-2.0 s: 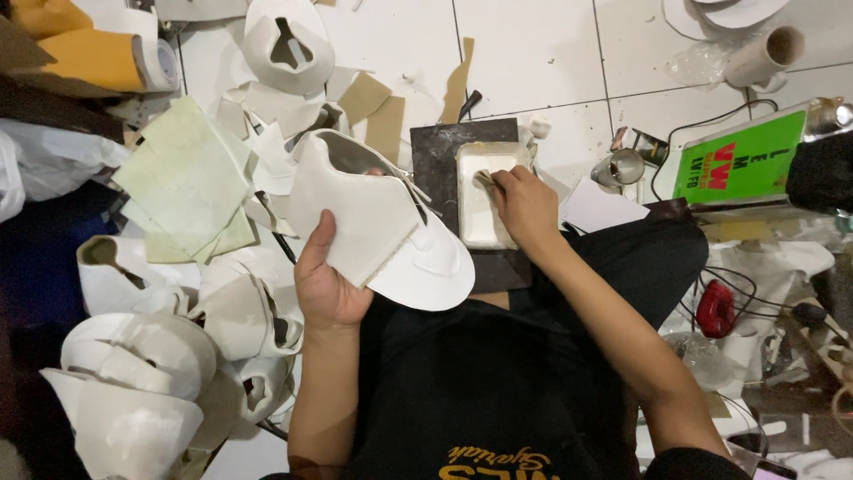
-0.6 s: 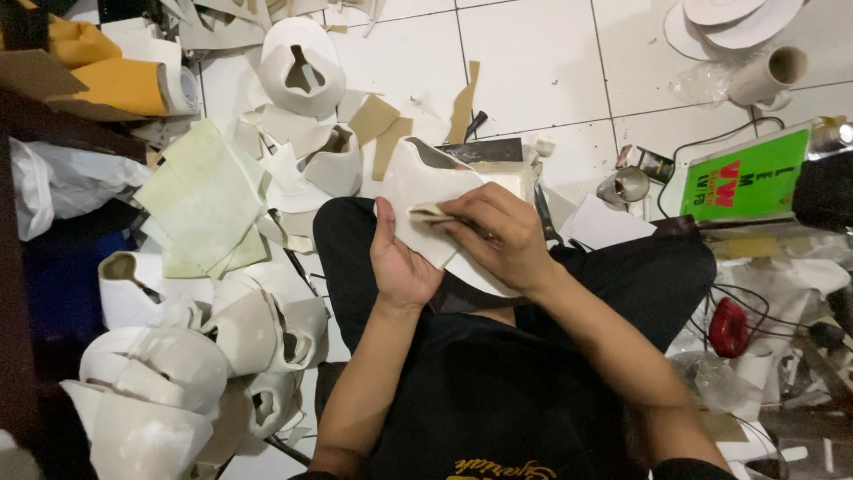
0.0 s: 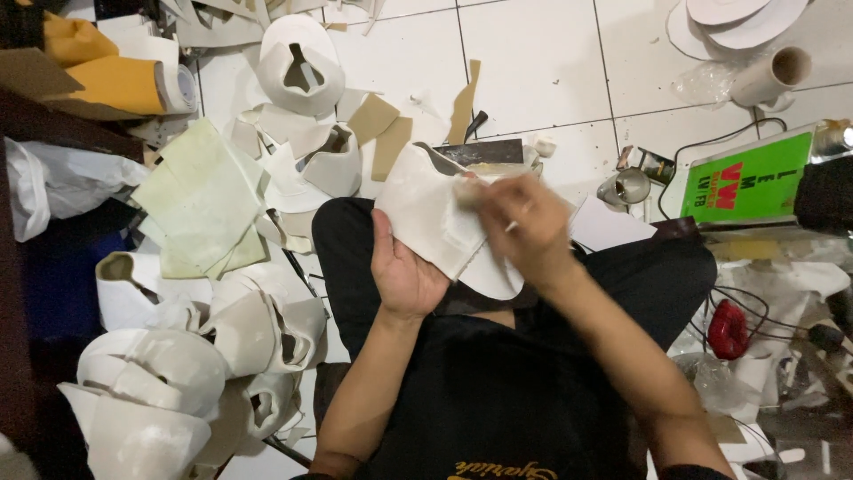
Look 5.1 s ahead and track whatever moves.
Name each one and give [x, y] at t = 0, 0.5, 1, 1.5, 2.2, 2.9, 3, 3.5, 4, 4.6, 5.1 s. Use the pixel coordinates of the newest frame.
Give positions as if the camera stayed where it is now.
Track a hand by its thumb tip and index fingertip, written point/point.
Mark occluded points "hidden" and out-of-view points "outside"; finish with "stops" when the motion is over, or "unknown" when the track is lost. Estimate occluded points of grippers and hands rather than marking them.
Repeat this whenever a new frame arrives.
folded glue applicator pad: [467, 191] [463, 182] [423, 258] [488, 222] [448, 253] [507, 224] [460, 257] [441, 287] [444, 190] [395, 82] [361, 181]
white shoe upper: [437, 217] [437, 222] [449, 211] [443, 233] [452, 214] [429, 230] [430, 224] [426, 222] [406, 196] [368, 14] [388, 41]
left hand: [372, 211]/[421, 173] [373, 233]/[445, 191] [360, 237]/[444, 193] [381, 218]/[420, 180] [383, 254]/[480, 208] [420, 240]/[436, 188] [385, 244]/[430, 189] [378, 237]/[456, 189] [367, 183]/[429, 150] [332, 172]/[314, 145] [314, 167]/[316, 147]
right hand: [474, 210]/[471, 199] [474, 205]/[472, 203] [437, 260]/[429, 249] [507, 217]/[511, 213] [478, 251]/[465, 251] [524, 230]/[509, 218] [483, 259]/[464, 251] [469, 277]/[447, 272] [458, 181]/[447, 170] [391, 81]/[394, 73] [372, 181]/[368, 171]

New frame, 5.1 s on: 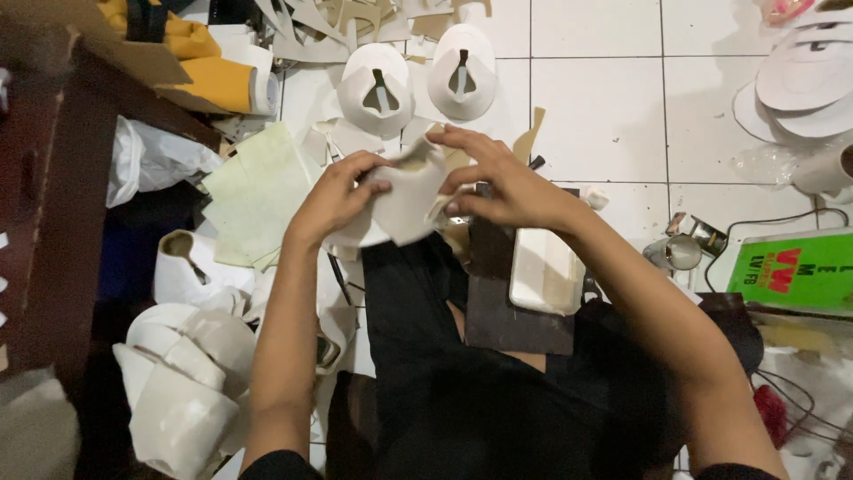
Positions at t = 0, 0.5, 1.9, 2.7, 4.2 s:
folded glue applicator pad: [439, 208] [520, 290] [557, 280] [529, 287] [528, 302]
white shoe upper: [397, 193] [472, 232] [424, 263] [478, 292] [492, 294]
left hand: [389, 187]/[395, 169] [420, 246]/[421, 231] [416, 272]/[429, 244] [461, 297]/[511, 274] [443, 287]/[515, 260]
right hand: [449, 210]/[447, 200] [530, 294]/[529, 287] [558, 294]/[565, 285] [556, 291]/[555, 282] [559, 303]/[556, 295]

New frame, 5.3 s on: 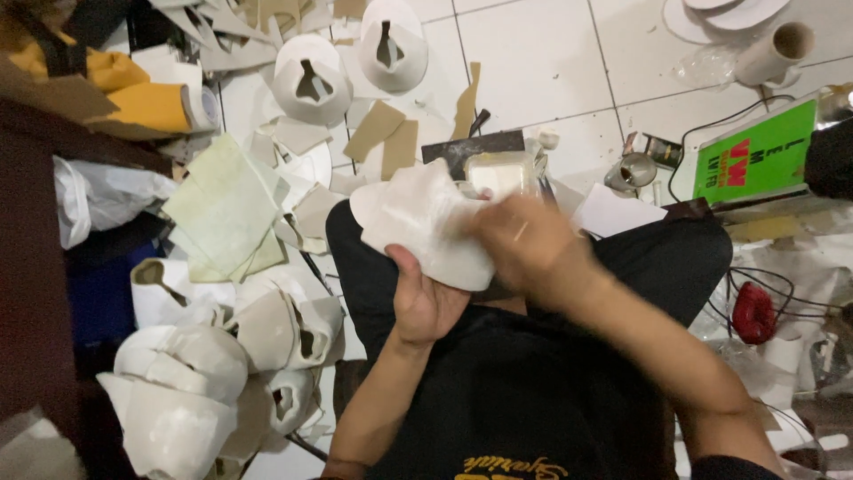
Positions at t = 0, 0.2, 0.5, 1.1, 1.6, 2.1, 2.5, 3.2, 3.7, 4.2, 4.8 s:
folded glue applicator pad: [457, 223] [444, 269] [476, 202] [515, 188] [449, 254] [495, 169] [496, 205] [482, 215] [471, 249] [500, 211] [487, 212]
white shoe upper: [424, 224] [424, 225] [446, 235] [428, 233] [427, 228] [436, 249] [418, 219] [444, 234] [439, 225] [457, 239] [461, 248]
left hand: [388, 246]/[444, 194] [374, 242]/[422, 192] [438, 260]/[455, 216] [383, 247]/[428, 198] [391, 248]/[434, 202] [410, 269]/[431, 218] [442, 258]/[446, 221] [386, 240]/[434, 191] [380, 233]/[429, 188] [389, 235]/[433, 192] [410, 243]/[467, 205]
right hand: [469, 241]/[463, 234] [472, 265]/[471, 258] [485, 214]/[479, 202] [510, 215]/[502, 210] [467, 255]/[459, 251] [507, 185]/[507, 178] [509, 212]/[505, 193] [475, 237]/[472, 234] [473, 260]/[466, 257] [510, 224]/[503, 222] [486, 226]/[490, 222]

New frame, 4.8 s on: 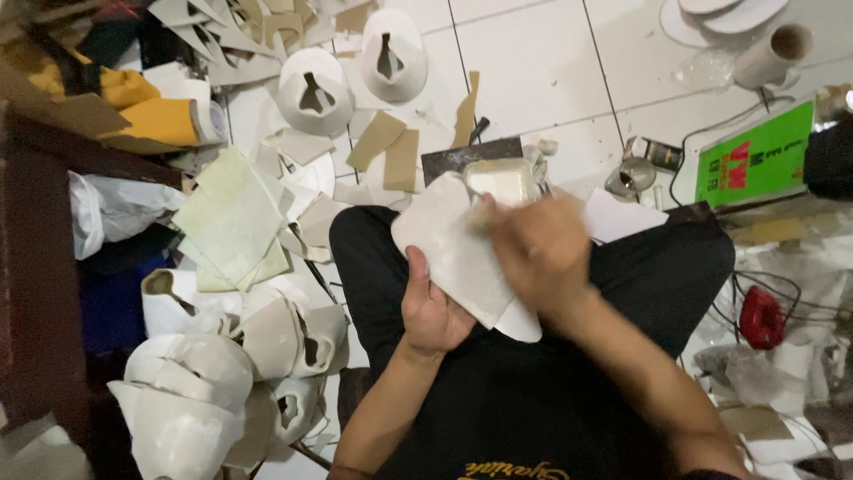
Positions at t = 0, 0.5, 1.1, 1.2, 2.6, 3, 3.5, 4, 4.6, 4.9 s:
folded glue applicator pad: [480, 215] [495, 183] [488, 244] [506, 221] [438, 301] [445, 264] [497, 164] [442, 20] [446, 94] [416, 172]
white shoe upper: [456, 251] [462, 252] [450, 248] [455, 254] [425, 228] [422, 234] [437, 235] [459, 49] [449, 27] [470, 42]
white shoe upper: [313, 225] [313, 225] [313, 225] [313, 225] [313, 225] [313, 225] [313, 225] [313, 225] [320, 224] [272, 178]
left hand: [405, 246]/[462, 207] [416, 254]/[468, 222] [387, 232]/[440, 193] [388, 234]/[434, 198] [365, 221]/[412, 177] [384, 238]/[444, 199] [401, 244]/[436, 210] [397, 173]/[389, 166] [304, 237]/[286, 249] [250, 224]/[254, 235]
right hand: [479, 228]/[483, 224] [502, 192]/[504, 183] [488, 250]/[490, 245] [510, 220]/[513, 212] [475, 296]/[444, 291] [469, 262]/[461, 266] [514, 170]/[506, 158] [472, 11]/[446, 3] [457, 89]/[453, 79] [417, 166]/[412, 156]

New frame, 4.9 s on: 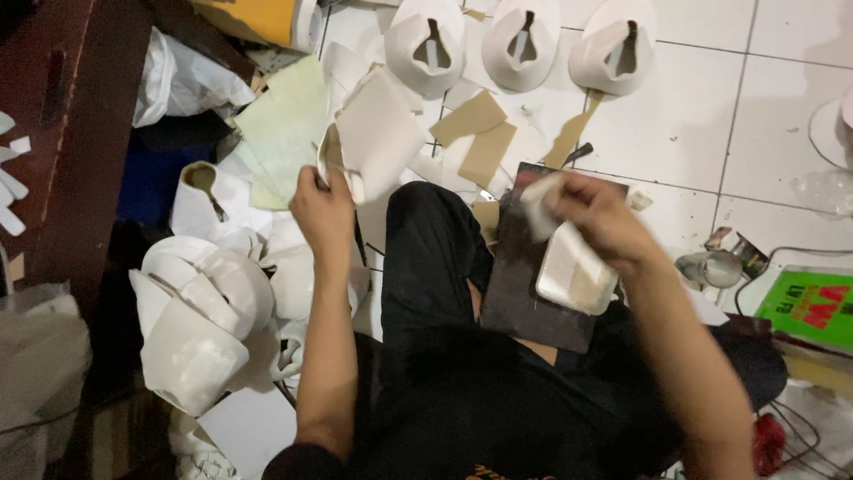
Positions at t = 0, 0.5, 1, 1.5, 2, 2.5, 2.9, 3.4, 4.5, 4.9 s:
folded glue applicator pad: [541, 203] [557, 298] [608, 340] [608, 242] [605, 241] [631, 267] [619, 240] [555, 289] [626, 278] [593, 301]
white shoe upper: [373, 133] [547, 252] [504, 299] [411, 239] [456, 252] [519, 249] [537, 273] [528, 272] [545, 248] [543, 254]
left hand: [334, 173]/[332, 185] [485, 292]/[483, 250] [420, 272]/[465, 253] [402, 251]/[422, 206] [433, 256]/[454, 229] [502, 249]/[536, 234] [503, 259]/[563, 253] [506, 263]/[576, 259] [521, 252]/[572, 220] [511, 259]/[567, 235]
right hand: [547, 198]/[543, 184] [557, 301]/[551, 290] [639, 334]/[624, 301] [608, 249]/[617, 236] [596, 246]/[610, 247] [635, 278]/[644, 274] [618, 267]/[621, 271] [584, 291]/[590, 289] [629, 290]/[630, 290] [601, 301]/[603, 297]

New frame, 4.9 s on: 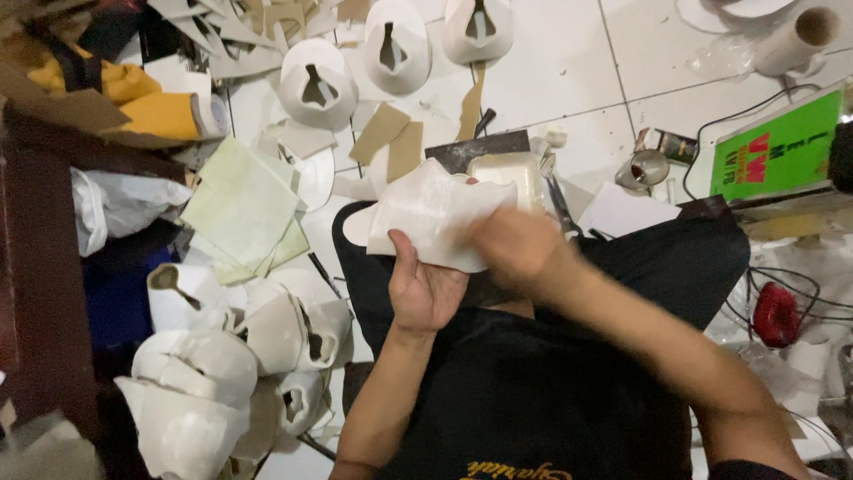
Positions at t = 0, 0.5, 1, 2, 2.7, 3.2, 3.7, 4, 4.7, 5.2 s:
folded glue applicator pad: [457, 235] [462, 214] [487, 193] [425, 257] [468, 225] [477, 200] [473, 216] [475, 210] [490, 185] [506, 203]
white shoe upper: [429, 216] [427, 227] [435, 236] [427, 210] [416, 223] [441, 236] [433, 229] [424, 243] [395, 237] [417, 237]
left hand: [394, 231]/[437, 190] [413, 244]/[437, 208] [411, 245]/[442, 209] [398, 241]/[433, 201] [374, 232]/[409, 188] [395, 245]/[435, 206] [461, 285]/[437, 218] [387, 235]/[434, 197] [367, 236]/[361, 198] [358, 228]/[385, 203]
right hand: [464, 232]/[464, 227] [468, 231]/[469, 214] [484, 227]/[484, 222] [459, 246]/[453, 234] [477, 226]/[473, 213] [474, 221]/[471, 216] [487, 218]/[484, 212] [475, 241]/[468, 229] [498, 191]/[501, 188] [514, 211]/[519, 203]

